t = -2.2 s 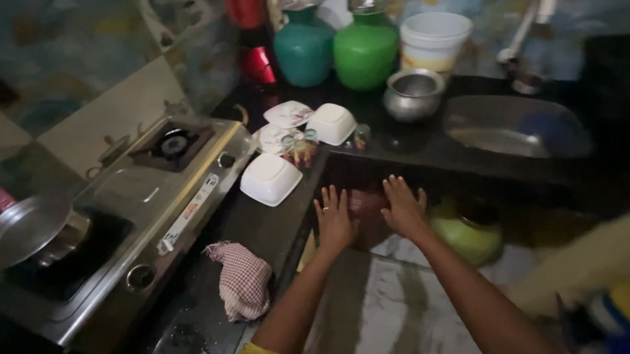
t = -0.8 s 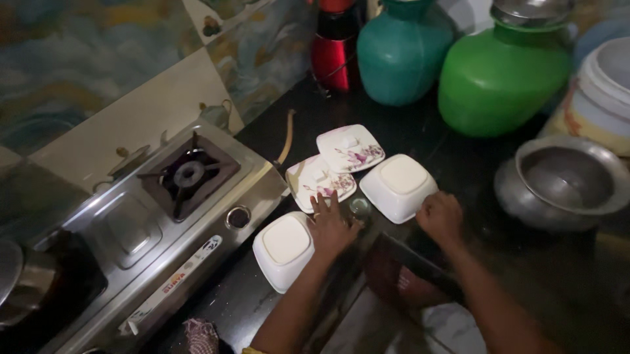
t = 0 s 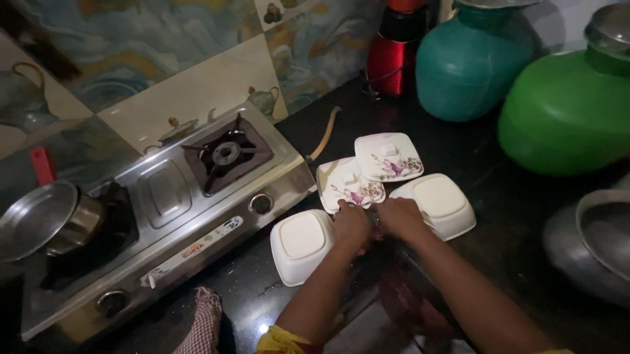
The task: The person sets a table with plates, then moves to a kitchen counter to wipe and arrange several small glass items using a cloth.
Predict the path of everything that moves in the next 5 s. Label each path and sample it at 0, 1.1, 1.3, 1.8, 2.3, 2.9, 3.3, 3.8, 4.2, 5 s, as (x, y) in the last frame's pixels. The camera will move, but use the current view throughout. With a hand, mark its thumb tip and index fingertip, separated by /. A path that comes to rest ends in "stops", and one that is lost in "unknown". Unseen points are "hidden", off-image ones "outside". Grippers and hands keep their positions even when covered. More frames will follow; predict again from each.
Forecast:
floral drinking glass: hidden (334, 236) (293, 255) outside outside outside outside outside outside outside
floral drinking glass: hidden hidden (363, 236) (172, 337) hidden hidden hidden hidden hidden hidden
floral drinking glass: hidden hidden (300, 240) outside hidden hidden hidden hidden outside outside
floral drinking glass: (376, 224) (359, 201) (322, 209) (147, 308) outside outside outside outside stops
left hand: (369, 225)/(356, 217) (321, 207)/(329, 197) (284, 223)/(290, 210) outside/(76, 349) outside outside outside outside outside outside
right hand: (376, 226)/(374, 214) (365, 213)/(360, 186) (326, 224)/(320, 194) (135, 333)/(123, 300) outside outside outside outside outside outside

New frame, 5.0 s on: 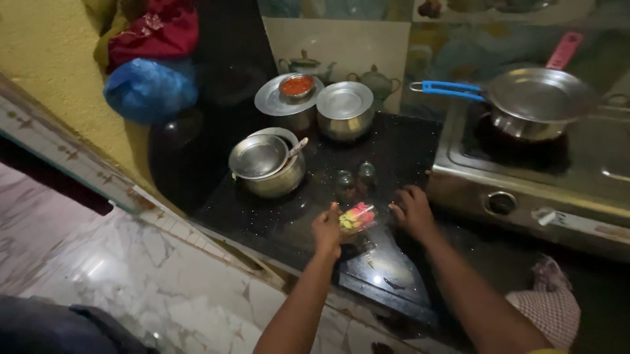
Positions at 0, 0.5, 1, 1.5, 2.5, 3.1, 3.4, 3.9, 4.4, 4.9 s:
floral drinking glass: (356, 218) (404, 242) (461, 258) (483, 247) (497, 243) (513, 253) (517, 268) (519, 257) (522, 251) (518, 254)
red and white checked cloth: (546, 307) (546, 307) (509, 314) (528, 300) (541, 278) (499, 289) (479, 302) (489, 294) (494, 294) (489, 298)
left hand: (337, 205)/(342, 214) (398, 243)/(393, 237) (451, 252)/(451, 251) (469, 243)/(468, 241) (468, 230)/(480, 234) (497, 230)/(491, 236) (497, 233)/(488, 237) (504, 232)/(496, 234) (511, 233)/(498, 231) (492, 224)/(488, 234)
right hand: (391, 206)/(398, 191) (514, 228)/(517, 222) (550, 281)/(558, 279) (604, 247)/(608, 261) (607, 230)/(598, 224) (499, 293)/(487, 266) (489, 290)/(481, 256) (506, 259)/(495, 253) (536, 251)/(528, 249) (538, 264)/(534, 259)

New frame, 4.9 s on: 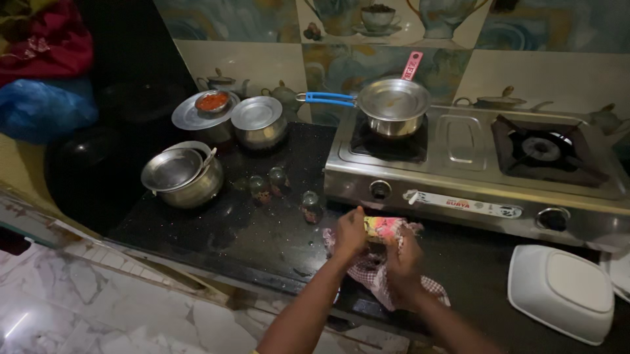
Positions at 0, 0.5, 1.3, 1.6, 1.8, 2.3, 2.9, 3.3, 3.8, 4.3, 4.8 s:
floral drinking glass: (383, 229) (383, 231) (383, 232) (377, 231) (377, 228) (369, 227) (380, 234) (381, 228) (363, 212) hidden hidden
red and white checked cloth: (380, 273) (382, 273) (380, 272) (380, 271) (380, 272) (378, 271) (388, 278) (384, 278) (396, 269) (391, 241) (386, 243)
left hand: (361, 206)/(363, 216) (362, 204)/(366, 216) (363, 208)/(366, 215) (359, 202)/(362, 210) (360, 200)/(361, 209) (345, 202)/(352, 210) (363, 205)/(364, 215) (358, 206)/(363, 213) (338, 205)/(350, 217) (373, 232)/(383, 233) (365, 225)/(377, 221)
right hand: (395, 234)/(396, 231) (396, 240)/(398, 235) (377, 248)/(378, 233) (390, 249)/(381, 243) (380, 252)/(378, 252) (373, 247)/(381, 236) (389, 255)/(380, 246) (373, 256)/(364, 233) (416, 246)/(418, 232) (379, 236)/(374, 220) (377, 248)/(371, 235)

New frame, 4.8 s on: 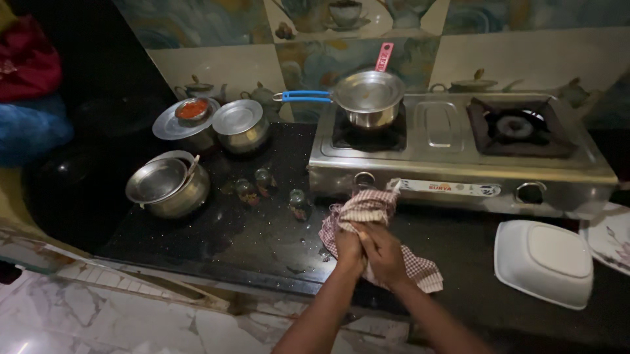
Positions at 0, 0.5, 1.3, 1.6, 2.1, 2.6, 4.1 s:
floral drinking glass: hidden hidden (391, 218) (393, 232) (389, 223) (385, 214) hidden
red and white checked cloth: (372, 231) (376, 233) (381, 238) (374, 239) (385, 239) (386, 246) (375, 246)
left hand: (352, 216)/(363, 211) (374, 222)/(389, 219) (389, 227)/(389, 233) (376, 226)/(392, 240) (380, 223)/(376, 217) (388, 210)/(396, 204) (371, 223)/(385, 222)
right hand: (364, 237)/(357, 225) (383, 211)/(421, 178) (408, 204)/(404, 199) (417, 215)/(397, 208) (384, 221)/(397, 201) (403, 213)/(399, 220) (371, 242)/(369, 228)

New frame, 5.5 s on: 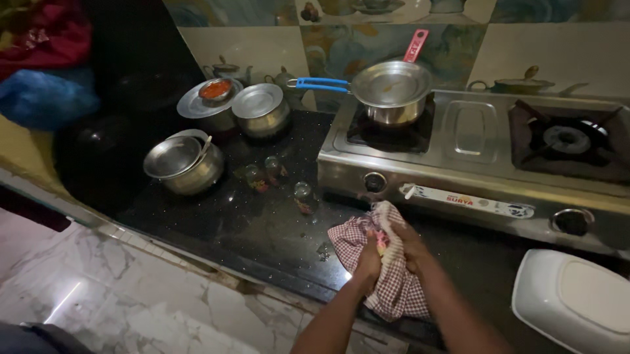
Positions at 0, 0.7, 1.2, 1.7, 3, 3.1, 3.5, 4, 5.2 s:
floral drinking glass: (379, 241) hidden hidden (385, 248) (359, 227) (357, 225) (377, 232) (369, 223) (353, 232)
red and white checked cloth: (384, 264) (370, 258) (377, 258) (386, 268) (367, 260) (368, 260) (386, 264) (379, 268) (376, 280)
left hand: (372, 233)/(393, 240) (368, 233)/(385, 232) (366, 232)/(392, 236) (367, 233)/(401, 242) (370, 231)/(374, 238) (371, 231)/(368, 232) (378, 234)/(379, 222) (384, 238)/(352, 209) (351, 248)/(361, 220)
right hand: (388, 225)/(379, 220) (371, 260)/(367, 228) (397, 215)/(395, 235) (411, 242)/(416, 236) (360, 236)/(381, 209) (365, 231)/(388, 208) (407, 223)/(404, 247) (390, 233)/(375, 233) (366, 270)/(360, 250)

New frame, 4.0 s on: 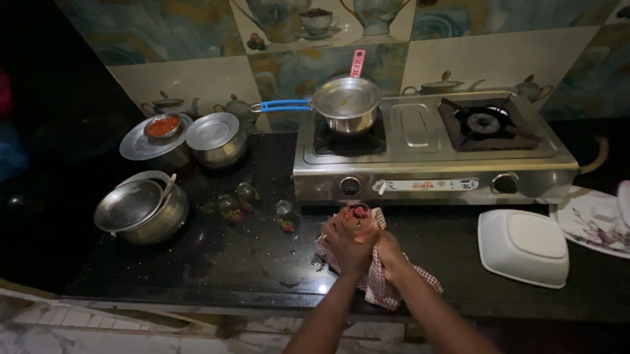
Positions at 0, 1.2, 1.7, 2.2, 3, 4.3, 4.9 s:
floral drinking glass: (357, 222) (348, 233) (352, 230) (263, 238) (198, 254) stops
floral drinking glass: (286, 215) (286, 215) (286, 215) (286, 215) (286, 215) (289, 225) (318, 227)
red and white checked cloth: (374, 262) (378, 271) (375, 268) (372, 258) (372, 259) (372, 258) (361, 252)
left hand: (377, 231)/(341, 213) (351, 248)/(356, 219) (349, 240)/(350, 213) (284, 243)/(253, 233) (217, 255)/(187, 251) (289, 218)/(268, 213) (313, 211)/(312, 212)
right hand: (376, 227)/(362, 231) (368, 265)/(356, 249) (349, 244)/(347, 233) (344, 234)/(346, 221) (331, 242)/(331, 234) (341, 232)/(342, 221) (334, 225)/(340, 212)

